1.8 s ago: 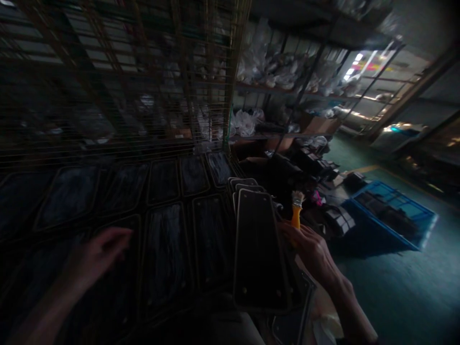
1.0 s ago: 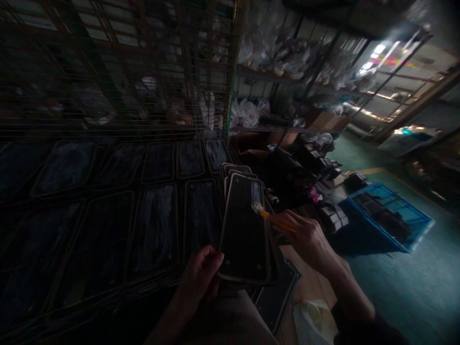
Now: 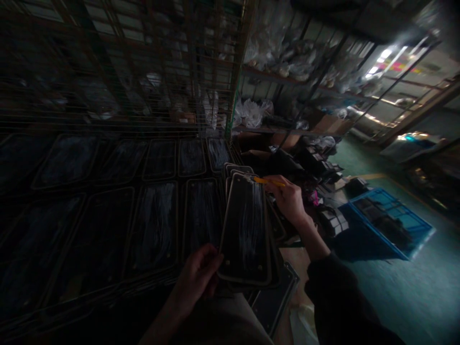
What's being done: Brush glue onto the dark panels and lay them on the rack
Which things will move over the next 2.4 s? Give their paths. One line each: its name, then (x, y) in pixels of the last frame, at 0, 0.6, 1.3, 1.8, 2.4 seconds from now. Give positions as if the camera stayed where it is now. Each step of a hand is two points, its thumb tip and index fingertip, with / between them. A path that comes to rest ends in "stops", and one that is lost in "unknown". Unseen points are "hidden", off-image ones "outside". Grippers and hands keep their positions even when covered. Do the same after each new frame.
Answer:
yellow-handled glue brush: (264, 181) (253, 188) (265, 232) (263, 203) (287, 242)
right hand: (268, 182)/(263, 180) (259, 192)/(254, 188) (282, 227)/(273, 227) (271, 209)/(264, 205) (303, 243)/(293, 238)

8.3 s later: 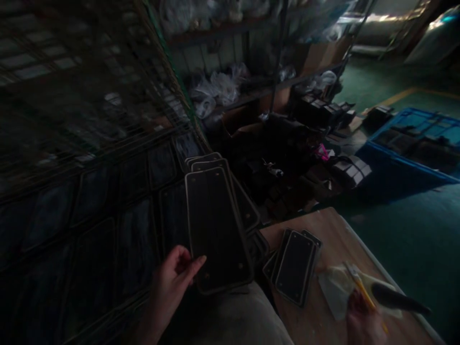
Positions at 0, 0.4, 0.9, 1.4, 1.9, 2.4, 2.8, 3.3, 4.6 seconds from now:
yellow-handled glue brush: (364, 292) (304, 193) (218, 172) (215, 197) (206, 279) (201, 169) (191, 174) (189, 255) (217, 298)
dark rounded panel with pale edge: (216, 228) (211, 231) (206, 225) (205, 225) stops
left hand: (204, 255)/(191, 263) (195, 248)/(191, 259) (189, 264)/(184, 273) (188, 266)/(191, 277) (184, 269)/(189, 277) (183, 268)/(187, 277) (183, 268)/(188, 277) (182, 271)/(185, 279) (183, 275)/(184, 283)
right hand: (380, 295)/(367, 289) (324, 200)/(318, 193) (223, 174)/(224, 169) (219, 201)/(217, 196) (218, 277)/(206, 272) (203, 170)/(205, 166) (193, 175)/(196, 172) (199, 260)/(191, 254) (231, 303)/(215, 294)

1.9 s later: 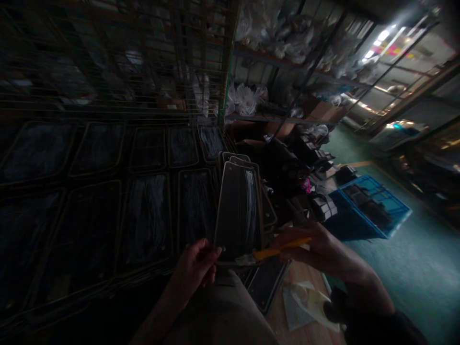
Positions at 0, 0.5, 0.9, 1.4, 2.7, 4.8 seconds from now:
yellow-handled glue brush: (270, 253) (254, 168) (252, 169) (247, 233) (271, 270) hidden
dark rounded panel with pale edge: (239, 212) (239, 213) (238, 213) (238, 212) (239, 213) (131, 105)
left hand: (222, 247)/(216, 256) (220, 246)/(215, 256) (220, 246)/(215, 256) (217, 248)/(212, 257) (219, 252)/(213, 261) (101, 101)/(94, 102)
right hand: (282, 253)/(271, 248) (260, 170)/(256, 167) (258, 171)/(253, 169) (259, 238)/(250, 233) (282, 276)/(272, 267) unknown

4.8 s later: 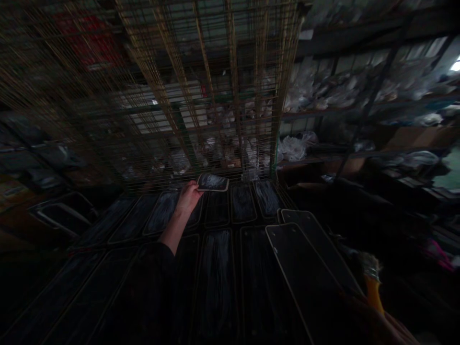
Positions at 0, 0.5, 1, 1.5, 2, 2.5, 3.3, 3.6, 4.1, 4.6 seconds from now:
yellow-handled glue brush: hidden hidden (373, 293) (376, 295) (376, 296) (376, 296) (375, 299) (382, 302) (378, 299) (380, 295)
dark rounded panel with pale edge: (213, 182) (217, 204) stops
dark rounded panel with pale edge: (308, 280) (308, 280) (314, 300) (316, 307) (313, 306) (315, 301) (314, 295) stops
left hand: (200, 185)/(197, 186) (206, 212)/(206, 215) unknown

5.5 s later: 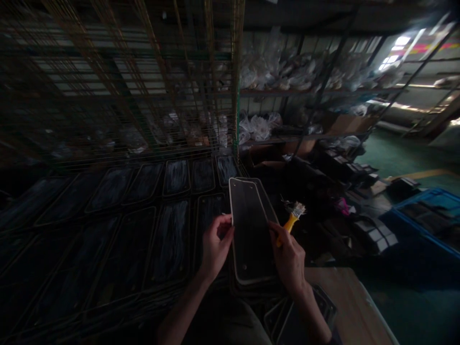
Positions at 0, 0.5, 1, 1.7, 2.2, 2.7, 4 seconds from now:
yellow-handled glue brush: (289, 224) (281, 207) (262, 193) (270, 260) (255, 185) (248, 187) (251, 204)
left hand: (234, 226)/(233, 217) (230, 257)/(225, 258) (231, 262)/(228, 271) (231, 263)/(227, 274) (230, 261)/(226, 272) (229, 261)/(226, 272) (227, 262)/(223, 273)
right hand: (273, 236)/(270, 226) (282, 223)/(271, 212) (264, 197)/(260, 194) (279, 258)/(268, 254) (260, 186)/(257, 185) (254, 189)/(250, 188) (261, 195)/(259, 199)

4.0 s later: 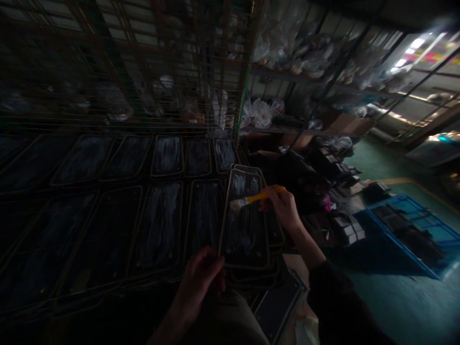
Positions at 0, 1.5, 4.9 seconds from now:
yellow-handled glue brush: (255, 197) (287, 209) (374, 308)
right hand: (269, 189)/(264, 193) (295, 213)/(289, 207) (349, 306)/(347, 286)

